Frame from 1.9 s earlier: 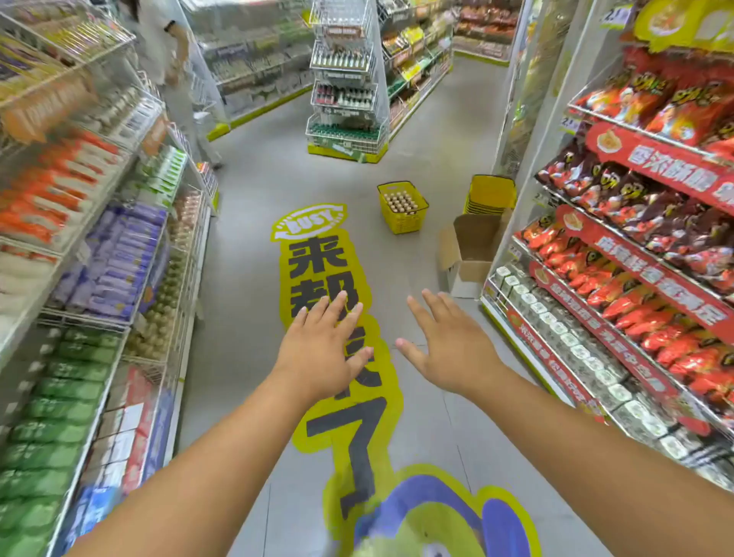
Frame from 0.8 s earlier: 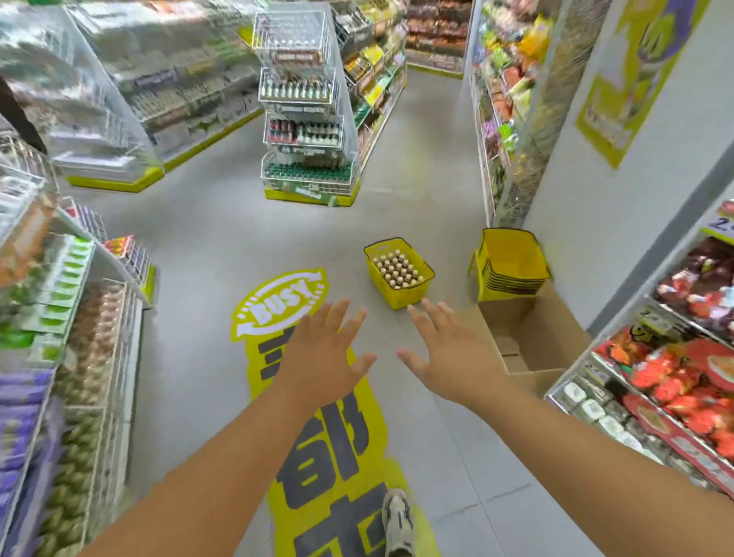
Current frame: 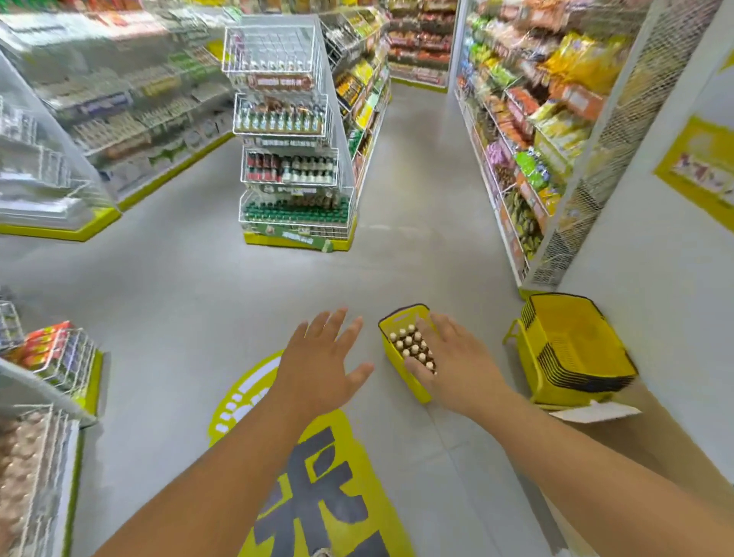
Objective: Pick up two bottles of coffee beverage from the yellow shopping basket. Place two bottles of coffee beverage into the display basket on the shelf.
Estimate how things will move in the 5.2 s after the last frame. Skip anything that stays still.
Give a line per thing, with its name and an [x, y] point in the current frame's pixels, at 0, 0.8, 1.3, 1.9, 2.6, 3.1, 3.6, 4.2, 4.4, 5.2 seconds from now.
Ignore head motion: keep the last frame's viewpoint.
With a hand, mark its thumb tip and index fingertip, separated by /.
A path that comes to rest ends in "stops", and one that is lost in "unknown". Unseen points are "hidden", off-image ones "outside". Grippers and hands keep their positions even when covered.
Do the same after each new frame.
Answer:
brown Nescafe coffee bottle: hidden [417, 327] [417, 327] [417, 327] [417, 327] [417, 327] [418, 326] [420, 307] [424, 282] [434, 145]
brown Nescafe coffee bottle: hidden [423, 333] [423, 333] [423, 333] [423, 333] [423, 333] [423, 332] [427, 315] [435, 296] [451, 158]
left hand: [365, 354]/[353, 315] [359, 185]/[361, 173] [394, 172]/[400, 167] [415, 180]/[431, 182] [418, 268]/[426, 269] [419, 315]/[426, 308] [419, 326]/[422, 320] [423, 307]/[424, 305] [427, 285]/[429, 280] [441, 144]/[446, 136]
right hand: [404, 353]/[419, 328] [383, 205]/[400, 206] [410, 182]/[428, 174] [424, 193]/[445, 191] [420, 280]/[436, 282] [419, 315]/[432, 316] [421, 329]/[431, 331] [426, 313]/[427, 314] [433, 294]/[433, 296] [457, 158]/[463, 151]

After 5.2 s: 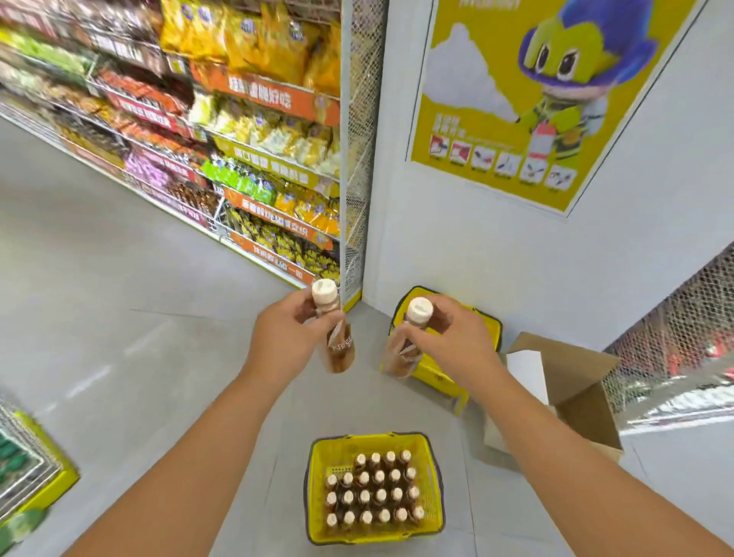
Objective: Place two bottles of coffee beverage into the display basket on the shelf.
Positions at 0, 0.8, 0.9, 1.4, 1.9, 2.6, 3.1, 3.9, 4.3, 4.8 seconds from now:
brown Nescafe coffee bottle: [334, 330] [248, 336] [159, 365] outside hidden hidden outside outside outside outside
brown Nescafe coffee bottle: [407, 339] [365, 294] [298, 306] outside hidden outside outside outside outside outside
left hand: [339, 314]/[333, 292] [233, 284]/[214, 254] [156, 300]/[128, 269] unknown
right hand: [407, 326]/[411, 309] [322, 259]/[323, 240] [266, 269]/[263, 248] outside unknown

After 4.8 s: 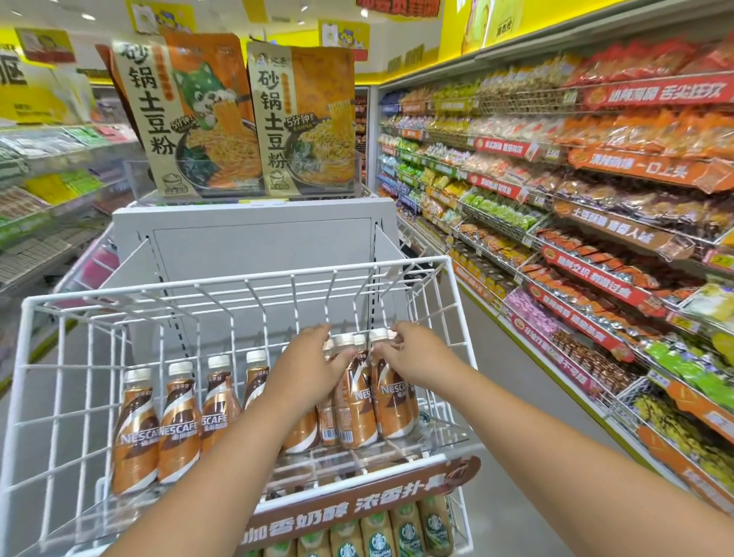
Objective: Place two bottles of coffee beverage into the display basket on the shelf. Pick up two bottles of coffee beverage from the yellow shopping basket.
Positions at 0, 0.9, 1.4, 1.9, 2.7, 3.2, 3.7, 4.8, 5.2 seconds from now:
brown Nescafe coffee bottle: [353, 394] [349, 373] stops
brown Nescafe coffee bottle: [390, 388] [382, 359] stops
left hand: [353, 347]/[331, 318] [466, 478]/[447, 392] unknown
right hand: [375, 344]/[393, 324] [501, 489]/[521, 411] unknown

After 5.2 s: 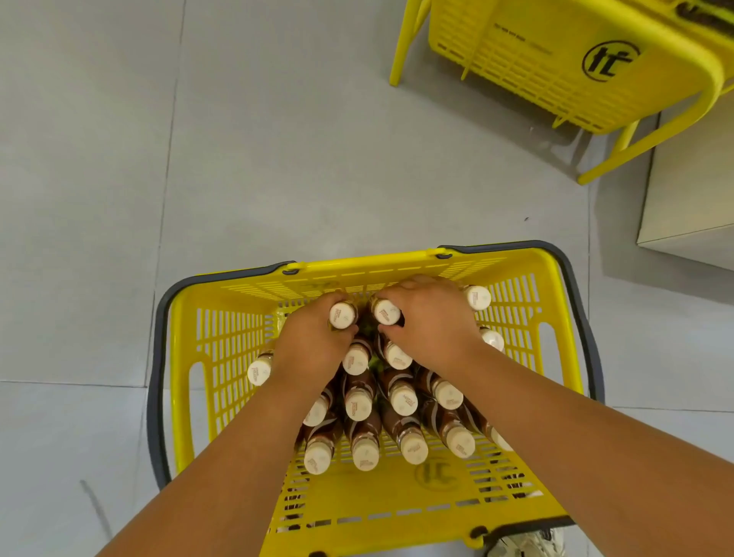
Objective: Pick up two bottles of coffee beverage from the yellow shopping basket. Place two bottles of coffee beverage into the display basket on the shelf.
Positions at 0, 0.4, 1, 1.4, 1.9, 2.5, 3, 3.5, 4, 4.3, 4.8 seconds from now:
brown Nescafe coffee bottle: [343, 317] [328, 320] hidden hidden hidden hidden hidden hidden hidden hidden hidden
brown Nescafe coffee bottle: [385, 314] [424, 319] hidden hidden hidden hidden hidden hidden hidden hidden hidden
right hand: [386, 328]/[386, 309] [415, 330]/[418, 297] unknown

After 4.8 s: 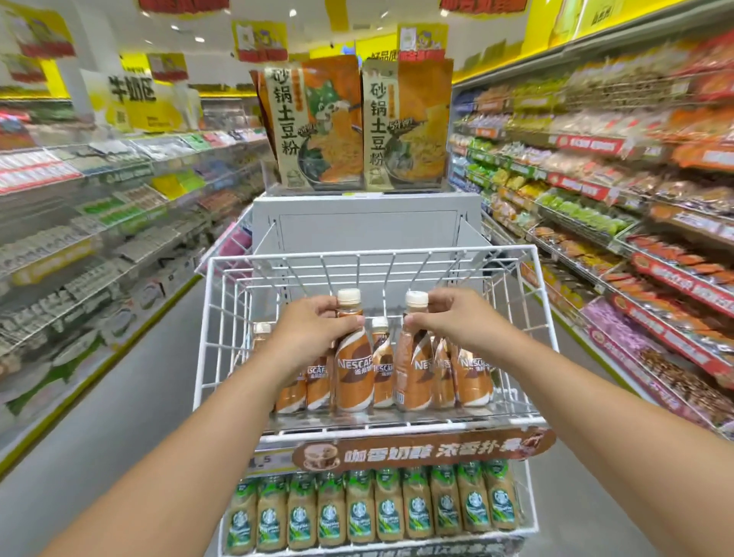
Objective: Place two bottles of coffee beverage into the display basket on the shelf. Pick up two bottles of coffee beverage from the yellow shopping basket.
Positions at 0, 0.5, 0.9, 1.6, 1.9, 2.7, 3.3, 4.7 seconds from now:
brown Nescafe coffee bottle: [352, 354] [362, 358] [369, 364] [368, 365] [368, 365] hidden hidden hidden
brown Nescafe coffee bottle: [415, 354] [403, 356] [401, 361] [400, 362] [400, 362] hidden hidden hidden
left hand: [365, 321]/[351, 306] [376, 329]/[359, 319] [380, 332]/[357, 320] [377, 330]/[364, 293] [405, 349]/[396, 303] outside unknown
right hand: [406, 319]/[410, 320] [388, 327]/[402, 325] [390, 332]/[407, 329] [408, 327]/[413, 313] [420, 362]/[438, 320] outside unknown

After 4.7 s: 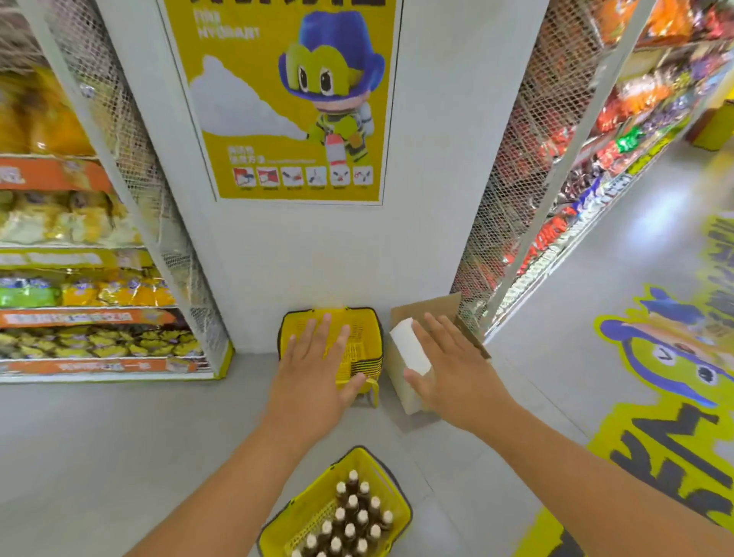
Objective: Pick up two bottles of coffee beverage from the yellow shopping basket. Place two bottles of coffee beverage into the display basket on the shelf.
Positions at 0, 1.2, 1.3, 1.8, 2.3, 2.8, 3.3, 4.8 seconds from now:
brown Nescafe coffee bottle: [342, 493] [342, 493] [342, 493] [342, 493] [341, 488] [326, 469] [301, 385] hidden
brown Nescafe coffee bottle: [353, 481] [353, 481] [353, 481] [353, 481] [355, 481] [349, 452] [331, 375] hidden
left hand: [361, 373]/[343, 331] [356, 443]/[335, 432] [356, 458]/[336, 448] [348, 483]/[329, 476] [344, 488]/[339, 481] [332, 469]/[325, 462] [301, 385]/[291, 374] unknown
right hand: [405, 370]/[419, 333] [369, 422]/[364, 408] [369, 437]/[361, 423] [353, 482]/[345, 463] [353, 479]/[351, 476] [344, 452]/[344, 445] [329, 374]/[324, 356] unknown

